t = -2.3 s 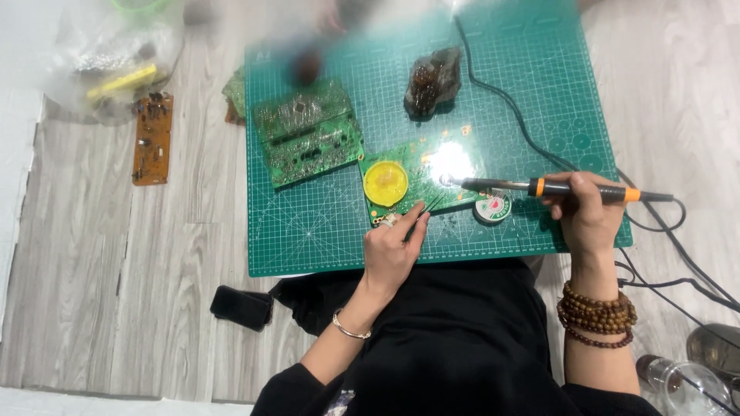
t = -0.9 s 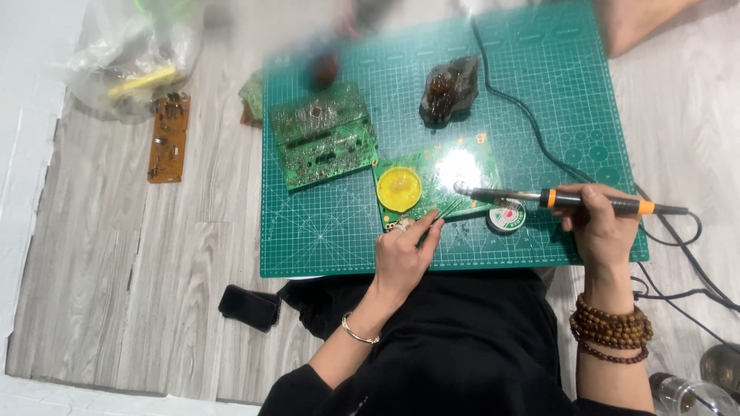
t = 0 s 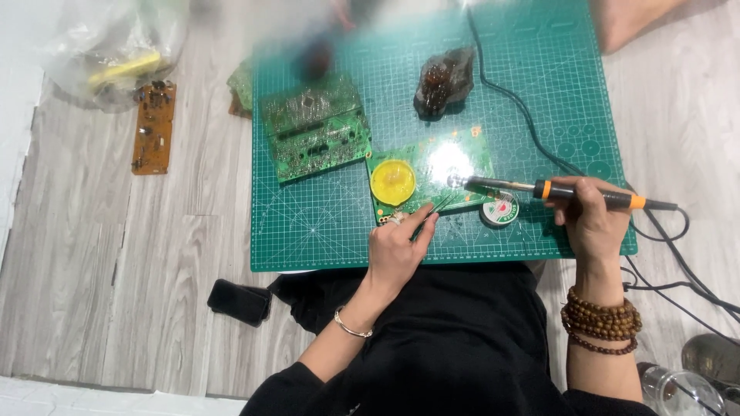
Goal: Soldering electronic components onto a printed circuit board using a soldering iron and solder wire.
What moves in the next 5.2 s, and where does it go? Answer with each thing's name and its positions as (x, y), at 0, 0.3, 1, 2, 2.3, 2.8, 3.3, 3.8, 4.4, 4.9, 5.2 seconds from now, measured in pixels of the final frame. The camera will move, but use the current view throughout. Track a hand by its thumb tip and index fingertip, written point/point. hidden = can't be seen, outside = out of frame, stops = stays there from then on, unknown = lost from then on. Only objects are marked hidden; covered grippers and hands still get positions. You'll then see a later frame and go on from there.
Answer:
right hand: (583, 180)/(557, 182) (578, 180)/(555, 186) (577, 181)/(555, 186) (572, 183)/(551, 185) (569, 182)/(549, 184) (567, 182)/(550, 186) (564, 183)/(546, 184) (577, 180)/(554, 184) stops

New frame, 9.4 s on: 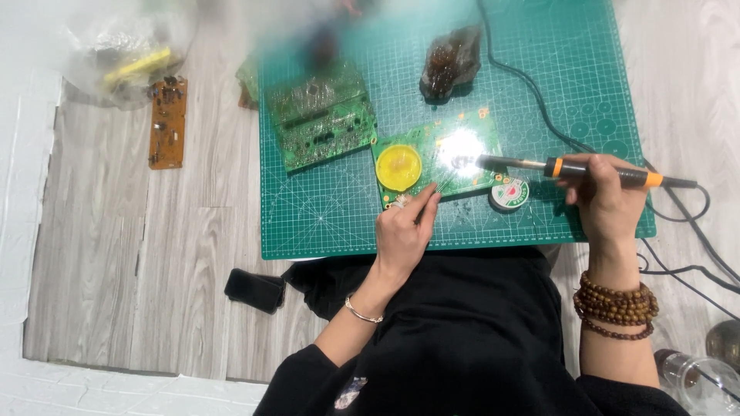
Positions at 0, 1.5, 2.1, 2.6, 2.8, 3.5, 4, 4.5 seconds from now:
right hand: (596, 156)/(570, 160) (597, 157)/(573, 170) (591, 160)/(566, 163) (588, 159)/(565, 163) (594, 158)/(568, 162) (583, 155)/(563, 158) (587, 161)/(565, 164) (576, 161)/(560, 158)

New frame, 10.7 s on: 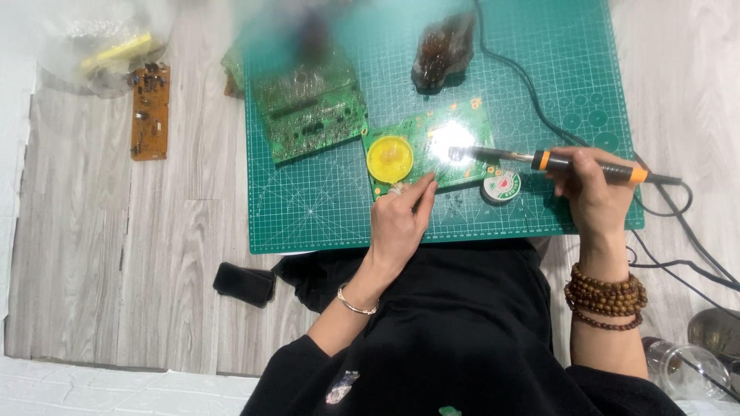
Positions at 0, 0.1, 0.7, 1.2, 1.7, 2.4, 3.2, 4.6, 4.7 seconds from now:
black and orange soldering iron: (552, 162) (552, 162) (553, 160) (549, 161) (555, 161) (553, 163) (553, 164) (553, 193) (549, 196)
right hand: (578, 151)/(557, 152) (577, 151)/(557, 152) (581, 149)/(559, 153) (576, 151)/(556, 152) (582, 150)/(559, 154) (581, 150)/(558, 154) (580, 151)/(556, 156) (580, 196)/(561, 184) (575, 198)/(558, 188)

